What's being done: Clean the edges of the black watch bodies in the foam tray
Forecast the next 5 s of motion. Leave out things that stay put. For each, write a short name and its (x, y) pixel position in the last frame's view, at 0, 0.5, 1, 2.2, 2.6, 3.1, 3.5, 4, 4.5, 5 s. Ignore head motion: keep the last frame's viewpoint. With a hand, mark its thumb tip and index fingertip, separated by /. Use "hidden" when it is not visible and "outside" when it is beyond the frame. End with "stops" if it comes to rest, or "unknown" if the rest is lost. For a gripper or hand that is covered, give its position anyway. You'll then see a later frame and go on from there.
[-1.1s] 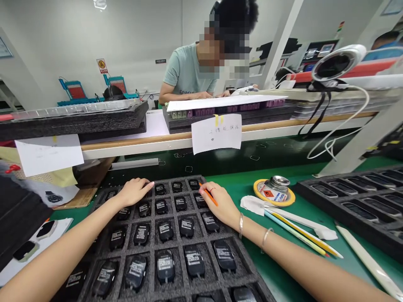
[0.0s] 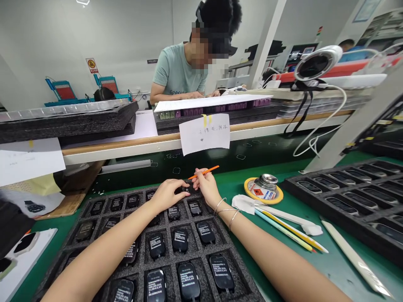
orange pointed stick: (203, 173) (200, 174) (205, 173) (183, 177) (172, 175) (164, 182) stops
left hand: (189, 194)/(189, 188) (188, 195)/(185, 179) (183, 197)/(178, 194) (170, 201)/(160, 197) (154, 205)/(154, 198) (155, 205)/(151, 195) (156, 207)/(148, 192) (154, 206)/(152, 190) (155, 206)/(152, 193) (155, 206)/(147, 196)
right hand: (194, 167)/(193, 173) (189, 171)/(190, 177) (194, 167)/(194, 173) (171, 177)/(178, 182) (159, 178)/(163, 181) (151, 183)/(158, 185) (150, 186)/(159, 185) stops

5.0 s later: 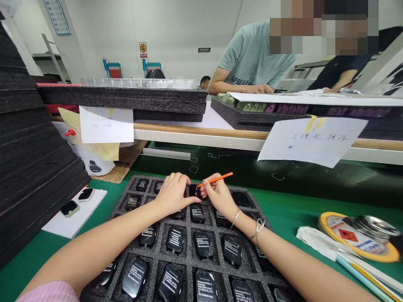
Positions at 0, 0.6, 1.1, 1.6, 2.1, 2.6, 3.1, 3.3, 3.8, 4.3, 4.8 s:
orange pointed stick: (215, 180) (206, 171) (191, 173) (190, 175) (191, 172) (183, 178) (176, 184) (177, 184) (177, 183) (179, 182) (154, 175)
left hand: (198, 199)/(190, 186) (178, 198)/(180, 190) (178, 198)/(175, 183) (178, 198)/(174, 182) (172, 193)/(166, 187) (160, 193)/(160, 187) (161, 194)/(157, 180) (161, 194)/(157, 180) (162, 194)/(158, 181) (150, 188)/(146, 186) (141, 190)/(141, 184)
right hand: (200, 178)/(205, 182) (191, 168)/(194, 172) (179, 171)/(183, 175) (178, 174)/(183, 177) (178, 173)/(180, 175) (175, 176)/(173, 177) (169, 182)/(171, 184) (169, 182)/(172, 185) (169, 180)/(172, 185) (172, 181)/(173, 183) (148, 173)/(149, 175)

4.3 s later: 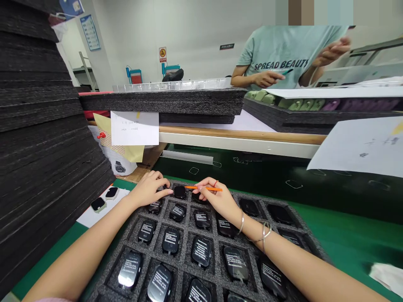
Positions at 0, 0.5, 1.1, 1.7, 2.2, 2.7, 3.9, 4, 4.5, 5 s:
orange pointed stick: (203, 188) (177, 178) (176, 179) (178, 179) (176, 185) (171, 191) (172, 194) (179, 188) (221, 196) (218, 201)
black watch body: (154, 206) (154, 206) (154, 206) (154, 206) (148, 207) (145, 207) (146, 205) (148, 204) (164, 212) (162, 208)
left hand: (171, 191)/(168, 189) (163, 193)/(162, 186) (163, 194)/(159, 180) (162, 194)/(160, 182) (155, 214)/(158, 205) (153, 215)/(156, 207) (154, 213)/(154, 198) (155, 212)/(155, 197) (166, 229)/(162, 199) (164, 218)/(161, 195)
right hand: (196, 186)/(196, 188) (170, 175)/(170, 178) (167, 175)/(170, 180) (169, 173)/(172, 179) (165, 184)/(171, 185) (160, 192)/(167, 193) (161, 194)/(169, 195) (168, 189)/(175, 191) (207, 194)/(209, 198) (206, 198)/(206, 202)

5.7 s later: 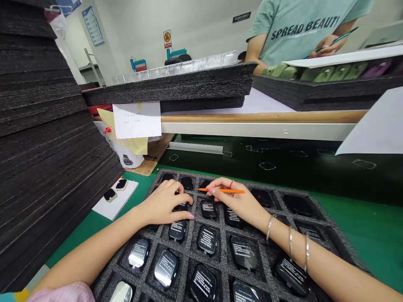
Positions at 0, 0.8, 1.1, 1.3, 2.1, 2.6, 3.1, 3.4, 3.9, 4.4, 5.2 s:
orange pointed stick: (222, 190) (210, 203) (209, 202) (209, 200) (246, 195) (241, 201) (240, 201) (275, 191) (284, 200) (279, 209) (326, 207)
black watch body: (181, 206) (180, 201) (180, 201) (179, 200) hidden hidden hidden hidden (181, 197) stops
black watch body: (233, 216) (233, 216) (233, 216) (233, 216) (233, 216) (233, 216) (233, 216) (233, 216) (228, 216) (228, 213) (224, 210)
left hand: (193, 218)/(192, 205) (185, 215)/(184, 194) (186, 215)/(184, 195) (187, 213)/(187, 195) (213, 220)/(211, 207) (212, 221)/(210, 200) (211, 220)/(211, 200) (217, 217)/(222, 202) (242, 228)/(242, 214) (242, 230)/(238, 203) (240, 227)/(243, 202)
right hand: (209, 190)/(208, 190) (200, 200)/(198, 202) (199, 199)/(199, 203) (200, 199)/(200, 203) (234, 191)/(230, 193) (229, 197)/(230, 203) (228, 198)/(229, 203) (257, 187)/(254, 192) (272, 195)/(265, 198) (264, 202)/(262, 210) (306, 200)/(293, 203)

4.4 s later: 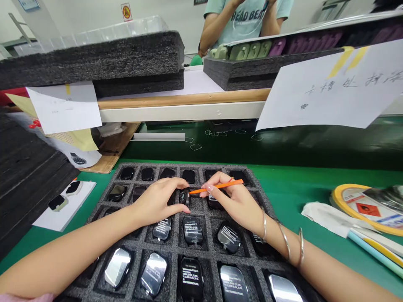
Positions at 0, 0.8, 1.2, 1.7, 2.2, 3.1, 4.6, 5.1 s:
orange pointed stick: (217, 187) (246, 179) (267, 178) (263, 182) (253, 188) (295, 175) hidden (309, 189)
black watch body: (184, 198) (185, 197) (189, 196) hidden hidden (183, 183) stops
black watch body: (214, 202) (214, 202) (214, 202) (211, 199) (210, 196) hidden hidden (207, 182)
black watch body: (244, 201) (244, 201) (244, 201) (244, 201) (244, 202) (244, 202) (236, 183) (235, 183)
black watch body: (261, 242) (261, 242) (261, 242) (261, 242) (261, 242) (261, 242) (261, 242) (242, 214)
left hand: (191, 212)/(188, 188) (190, 210)/(192, 186) (201, 206)/(205, 189) (221, 210)/(222, 196) (219, 210)/(214, 187) (261, 221)/(258, 203) (239, 190)/(240, 174) (249, 228)/(253, 212)
right hand: (205, 183)/(206, 190) (232, 176)/(227, 179) (263, 171)/(249, 176) (251, 177)/(243, 183) (238, 183)/(234, 193) (281, 167)/(267, 169) unknown

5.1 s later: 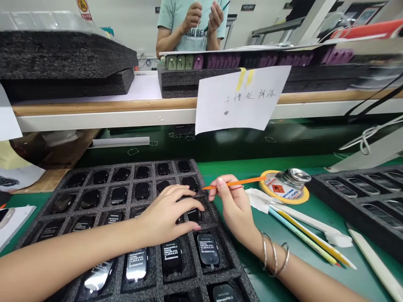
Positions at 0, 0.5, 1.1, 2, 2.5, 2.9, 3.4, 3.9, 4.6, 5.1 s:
orange pointed stick: (234, 184) (221, 187) (225, 184) (194, 196) (202, 195) (187, 199) (167, 205) (167, 211) (164, 205) (122, 196)
black watch body: hidden hidden (172, 211) (165, 215) (171, 217) (169, 221) (169, 221) (169, 221) (169, 221) hidden
black watch body: hidden hidden hidden hidden hidden (147, 227) (143, 222) (138, 224) (143, 224) (143, 224)
black watch body: (113, 219) (113, 219) (113, 219) (113, 219) (113, 219) hidden hidden hidden (105, 230) (99, 238)
left hand: (199, 226)/(202, 210) (194, 222)/(193, 198) (182, 236)/(178, 222) (175, 235)/(170, 201) (179, 232)/(173, 198) (154, 234)/(150, 218) (141, 241)/(141, 226) (144, 244)/(137, 212) (117, 245)/(118, 229) (107, 253)/(108, 228)
right hand: (218, 177)/(214, 186) (206, 186)/(204, 195) (208, 182)/(207, 192) (179, 196)/(183, 204) (184, 196)/(184, 204) unknown

